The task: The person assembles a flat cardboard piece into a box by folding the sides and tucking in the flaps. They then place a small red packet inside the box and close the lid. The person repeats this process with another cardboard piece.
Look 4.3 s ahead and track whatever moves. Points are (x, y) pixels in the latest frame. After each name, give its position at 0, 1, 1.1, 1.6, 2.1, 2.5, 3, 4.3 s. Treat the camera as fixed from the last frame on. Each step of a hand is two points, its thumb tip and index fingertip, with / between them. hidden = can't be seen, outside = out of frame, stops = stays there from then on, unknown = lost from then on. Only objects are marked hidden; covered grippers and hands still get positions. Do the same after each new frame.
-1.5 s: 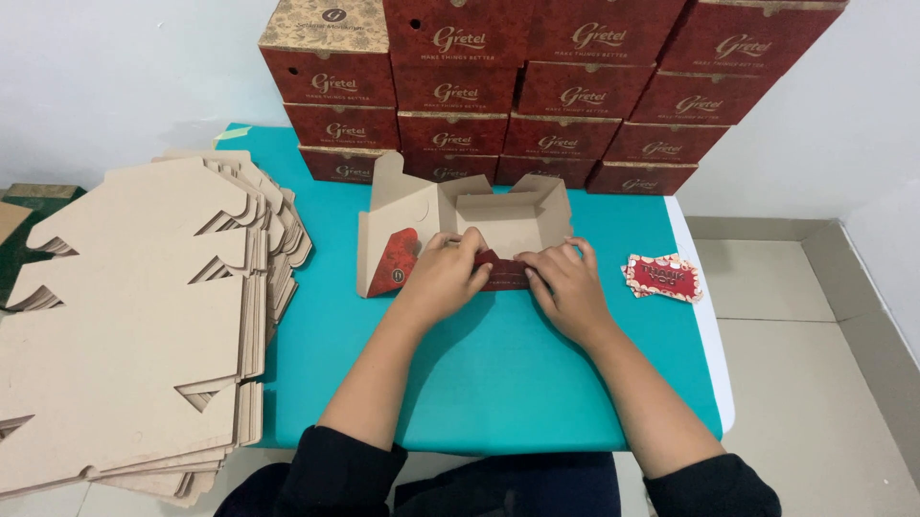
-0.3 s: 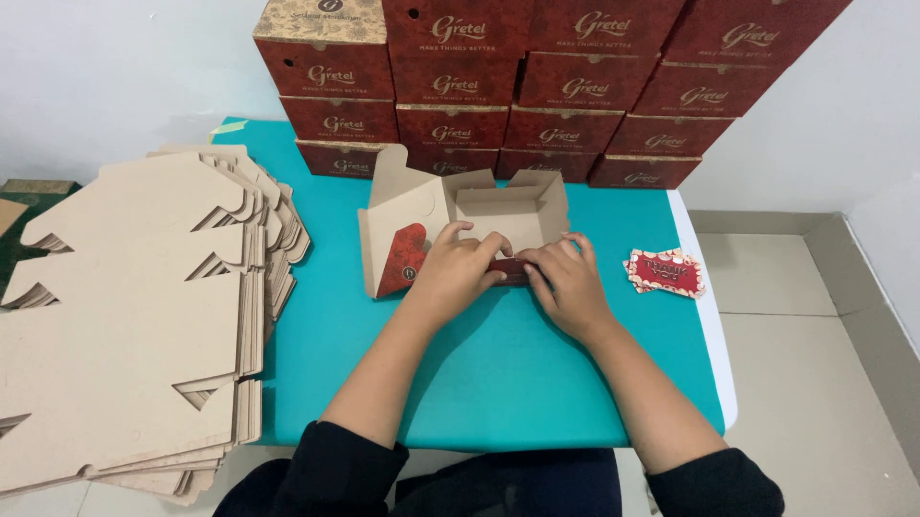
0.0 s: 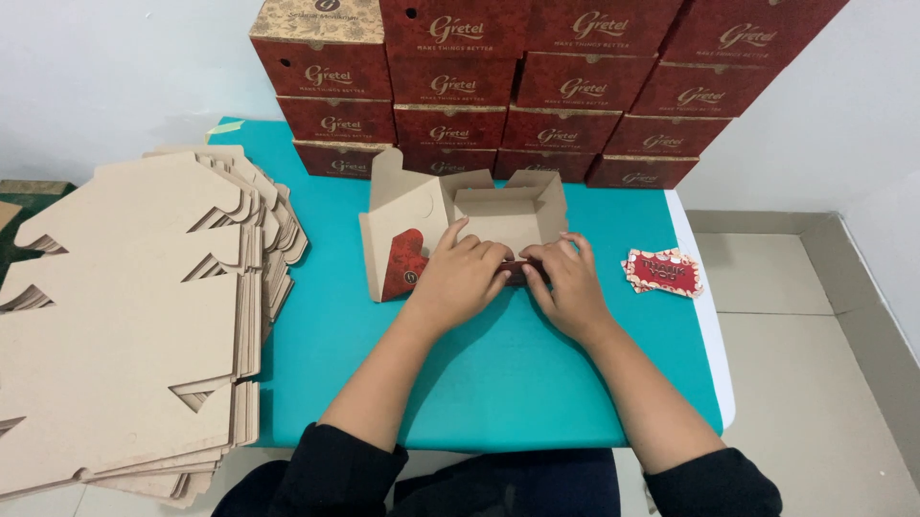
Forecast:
red Gretel cardboard box: (482, 230) (489, 270) (486, 274) (513, 231) (515, 225) stops
left hand: (506, 276)/(502, 260) (441, 259)/(450, 269) (429, 244)/(438, 265) (350, 190)/(364, 192) (478, 291)/(479, 252) (474, 273)/(472, 256) (479, 272)/(474, 259) (478, 267)/(470, 255)
right hand: (524, 265)/(521, 258) (582, 247)/(565, 217) (545, 266)/(526, 239) (546, 275)/(539, 259) (507, 269)/(505, 249) (513, 261)/(513, 249) (530, 256)/(531, 251) (508, 271)/(501, 254)

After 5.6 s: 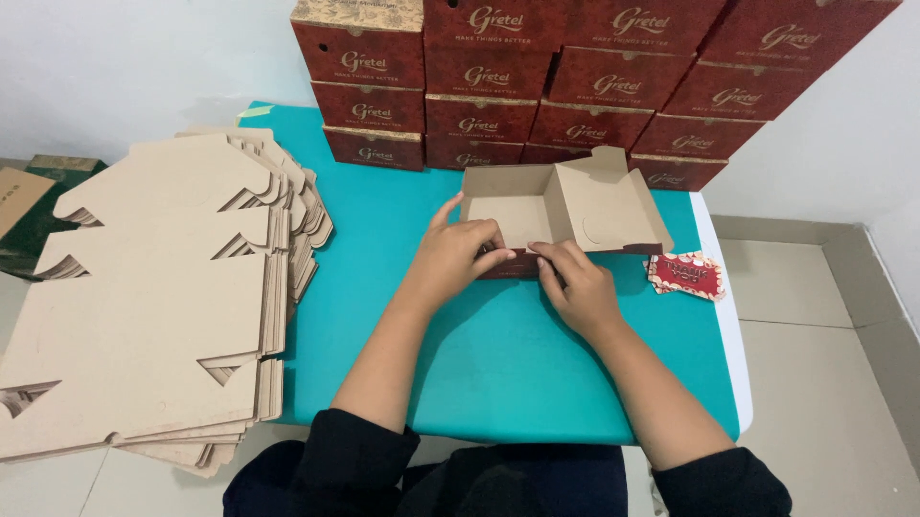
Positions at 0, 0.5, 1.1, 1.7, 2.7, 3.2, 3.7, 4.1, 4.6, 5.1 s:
red Gretel cardboard box: (546, 215) (544, 215) (516, 256) (491, 241) (506, 244) (510, 237) (519, 238) stops
red thank-you card: (687, 274) (687, 274) (687, 274) (682, 268) (561, 261) (515, 279) stops
left hand: (506, 255)/(497, 250) (523, 271)/(512, 255) (481, 215)/(488, 204) (441, 198)/(435, 195) (438, 191)/(444, 176) (468, 201)/(452, 164) (474, 203)/(470, 161) (494, 211)/(472, 161) (482, 213)/(474, 165) (483, 216)/(477, 168)
right hand: (539, 260)/(529, 248) (537, 267)/(527, 260) (568, 259)/(562, 264) (692, 294)/(681, 273) (584, 274)/(581, 274) (539, 243)/(539, 251) (595, 190)/(581, 177) (591, 216)/(590, 174) (579, 227)/(588, 194) (579, 232)/(587, 192)

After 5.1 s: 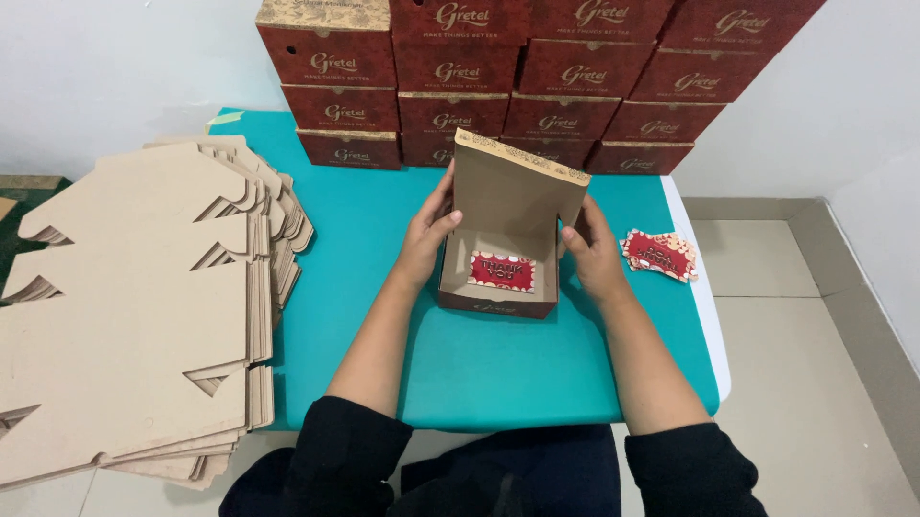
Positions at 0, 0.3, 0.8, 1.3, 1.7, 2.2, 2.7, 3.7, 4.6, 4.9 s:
red Gretel cardboard box: (509, 230) (509, 232) (511, 234) (510, 235) (508, 236) (508, 237) (509, 237) (523, 220) (521, 222) (437, 200)
left hand: (467, 209)/(458, 163) (466, 211)/(459, 163) (466, 219)/(463, 169) (463, 225)/(459, 171) (461, 224)/(458, 162) (455, 224)/(462, 163) (453, 226)/(460, 164) (499, 255)/(493, 199) (492, 243)/(464, 200) (416, 254)/(361, 187)
right hand: (561, 219)/(567, 181) (558, 226)/(565, 184) (560, 228)/(571, 189) (559, 229)/(569, 190) (560, 231)/(570, 191) (562, 230)/(569, 191) (563, 232)/(571, 193) (574, 244)/(570, 207) (577, 243)/(581, 212) (494, 245)/(510, 182)

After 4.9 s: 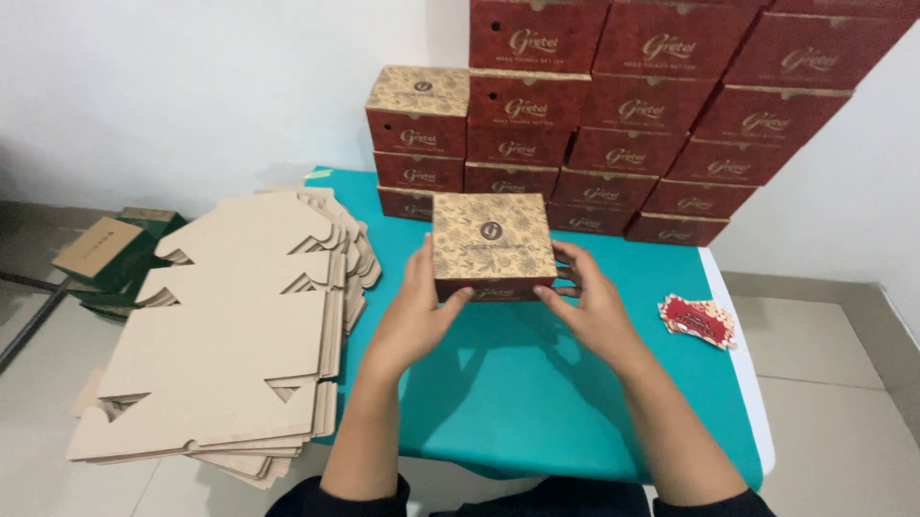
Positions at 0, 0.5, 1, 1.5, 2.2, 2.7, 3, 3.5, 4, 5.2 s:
red Gretel cardboard box: (493, 247) (400, 71) (408, 84) (408, 84) (408, 84) (408, 84) hidden hidden hidden hidden
flat die-cut cardboard box blank: (223, 323) (223, 323) (223, 323) (250, 303) (260, 325) (537, 339) (536, 332) (537, 332) (537, 330) (550, 342)
left hand: (471, 290)/(430, 233) (368, 100)/(331, 56) (349, 185)/(337, 149) (174, 443)/(170, 406) (188, 464)/(200, 441) (517, 417)/(512, 413) (515, 424)/(522, 407) (520, 475)/(514, 398) (518, 481)/(517, 400) (564, 464)/(541, 401)
right hand: (536, 291)/(553, 239) (446, 102)/(454, 66) (397, 211)/(394, 192) (295, 432)/(279, 407) (334, 424)/(320, 420) (624, 429)/(625, 422) (599, 413)/(593, 379) (521, 460)/(517, 418) (539, 448)/(529, 408) (569, 330)/(555, 317)

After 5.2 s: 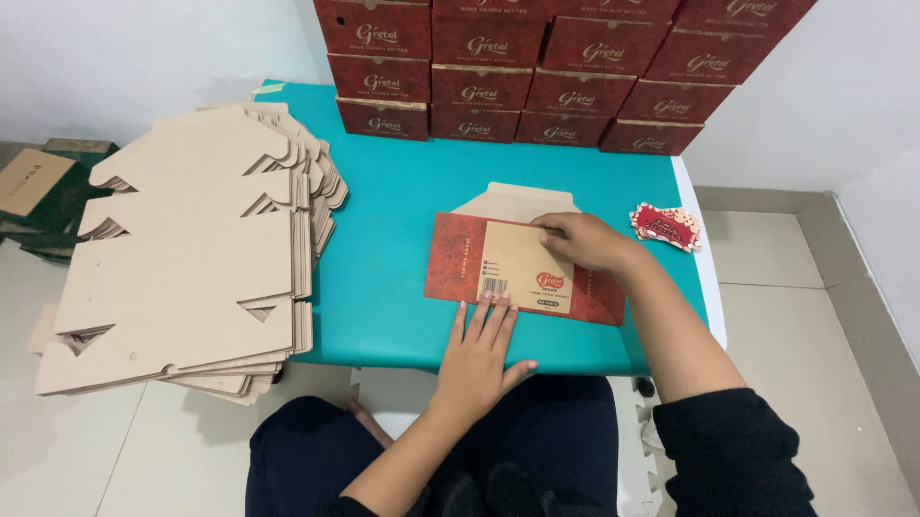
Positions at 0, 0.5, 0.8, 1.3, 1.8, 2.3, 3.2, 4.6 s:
flat die-cut cardboard box blank: (525, 256) (524, 254) (524, 254) (526, 250) (536, 257) (542, 229) (526, 234) (509, 262)
left hand: (538, 362)/(516, 308) (545, 362)/(515, 307) (534, 392)/(514, 309) (492, 313)/(451, 277) (472, 305)/(448, 279) (462, 246)/(441, 221) (517, 345)/(490, 298) (393, 322)/(413, 299)
right hand: (543, 240)/(529, 229) (569, 328)/(560, 312) (522, 331)/(517, 309) (576, 323)/(591, 287) (580, 324)/(596, 289) (537, 319)/(533, 288) (564, 311)/(556, 303) (472, 348)/(484, 311)

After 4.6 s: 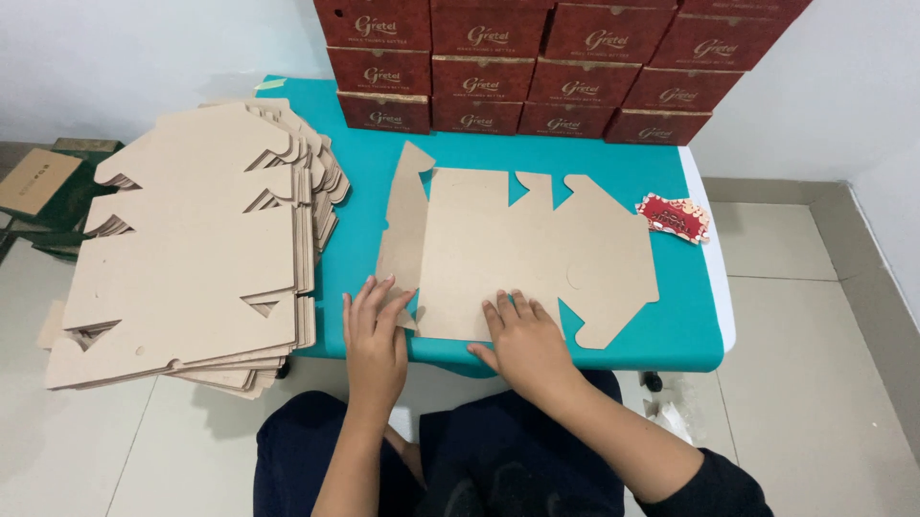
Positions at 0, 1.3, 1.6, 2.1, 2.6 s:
left hand: (393, 318)/(413, 294) (392, 313)/(410, 285) (400, 314)/(423, 284) (421, 314)/(410, 279) (432, 317)/(431, 282)
right hand: (473, 343)/(486, 306) (417, 332)/(411, 304) (457, 343)/(453, 312) (487, 283)/(474, 252) (477, 285)/(472, 265)

